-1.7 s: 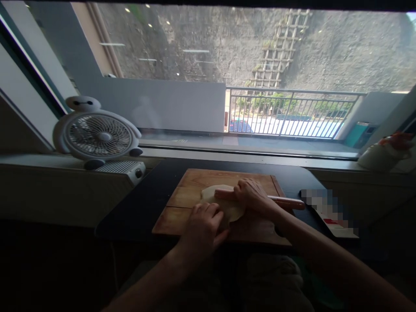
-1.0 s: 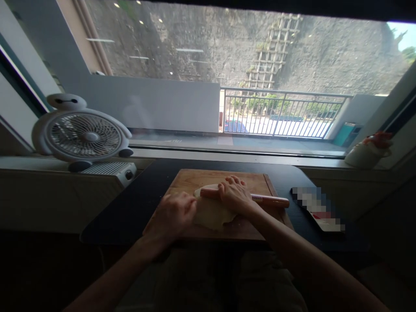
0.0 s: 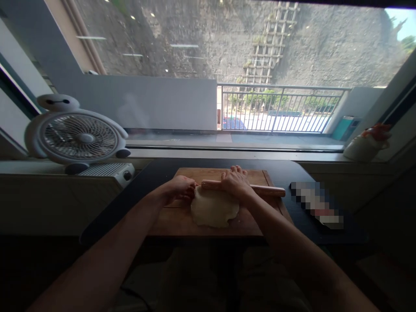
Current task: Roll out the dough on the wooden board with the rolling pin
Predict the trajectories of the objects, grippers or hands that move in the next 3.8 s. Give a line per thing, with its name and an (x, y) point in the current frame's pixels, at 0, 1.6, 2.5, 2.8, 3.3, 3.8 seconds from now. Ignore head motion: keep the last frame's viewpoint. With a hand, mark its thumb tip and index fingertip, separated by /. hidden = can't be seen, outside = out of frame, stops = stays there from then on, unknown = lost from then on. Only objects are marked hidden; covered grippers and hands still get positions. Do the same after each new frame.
right hand: (224, 177)/(226, 179) (227, 172)/(228, 177) (214, 182)/(215, 181) (214, 177)/(216, 178) (213, 180)/(215, 176) (214, 181)/(215, 175)

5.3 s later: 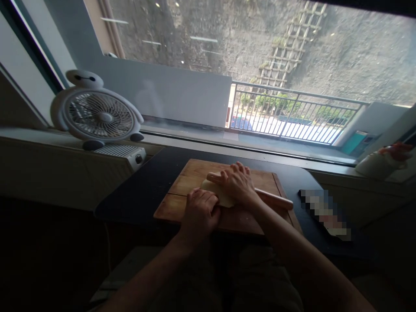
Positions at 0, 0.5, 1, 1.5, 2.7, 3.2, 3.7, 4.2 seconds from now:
wooden rolling pin: (249, 191) (248, 183) (248, 181) (243, 184) (238, 174) (237, 170) (253, 178) (243, 175)
left hand: (217, 209)/(220, 207) (218, 210)/(221, 209) (217, 209)/(220, 209) (216, 207)/(220, 208) (215, 207)/(219, 208) (214, 206)/(223, 200) (200, 198)/(207, 203) (200, 198)/(207, 200)
right hand: (224, 171)/(226, 172) (225, 167)/(228, 170) (223, 166)/(226, 169) (217, 170)/(214, 168) (214, 166)/(210, 166) (212, 163)/(215, 166) (236, 168)/(238, 174) (222, 166)/(222, 169)

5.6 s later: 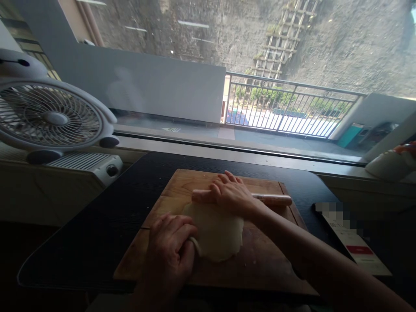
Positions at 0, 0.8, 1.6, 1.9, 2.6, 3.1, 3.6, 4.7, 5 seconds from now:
wooden rolling pin: (242, 198) (257, 197) (253, 222) (252, 211) (250, 202) (249, 218) (251, 206) (241, 204) (237, 206)
flat pale dough: (213, 229) (222, 220) (220, 223) (220, 221) (221, 219) (220, 224) (223, 218) (216, 226) (213, 228)
left hand: (188, 237)/(198, 239) (215, 250)/(217, 251) (212, 244)/(221, 237) (213, 244)/(221, 238) (213, 244)/(221, 237) (213, 244)/(221, 237) (211, 246)/(218, 236) (215, 254)/(220, 238) (215, 256)/(220, 239)
right hand: (213, 187)/(212, 184) (227, 178)/(228, 185) (222, 188)/(221, 188) (223, 184)/(223, 187) (226, 178)/(227, 176) (221, 182)/(219, 180) (223, 181)/(222, 178) (218, 180)/(219, 182) (213, 186)/(212, 183)

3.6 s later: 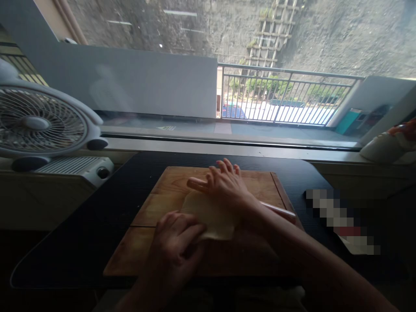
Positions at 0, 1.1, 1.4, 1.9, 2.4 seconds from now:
wooden rolling pin: (239, 200) (230, 198) (226, 201) (228, 195) (222, 203)
flat pale dough: (210, 214) (202, 222) (200, 224) stops
left hand: (198, 242)/(205, 231) (201, 249)/(206, 233) stops
right hand: (210, 178)/(211, 174) (206, 177)/(208, 179) (200, 183)/(201, 181) (204, 177)/(205, 180) (198, 180)/(197, 178)

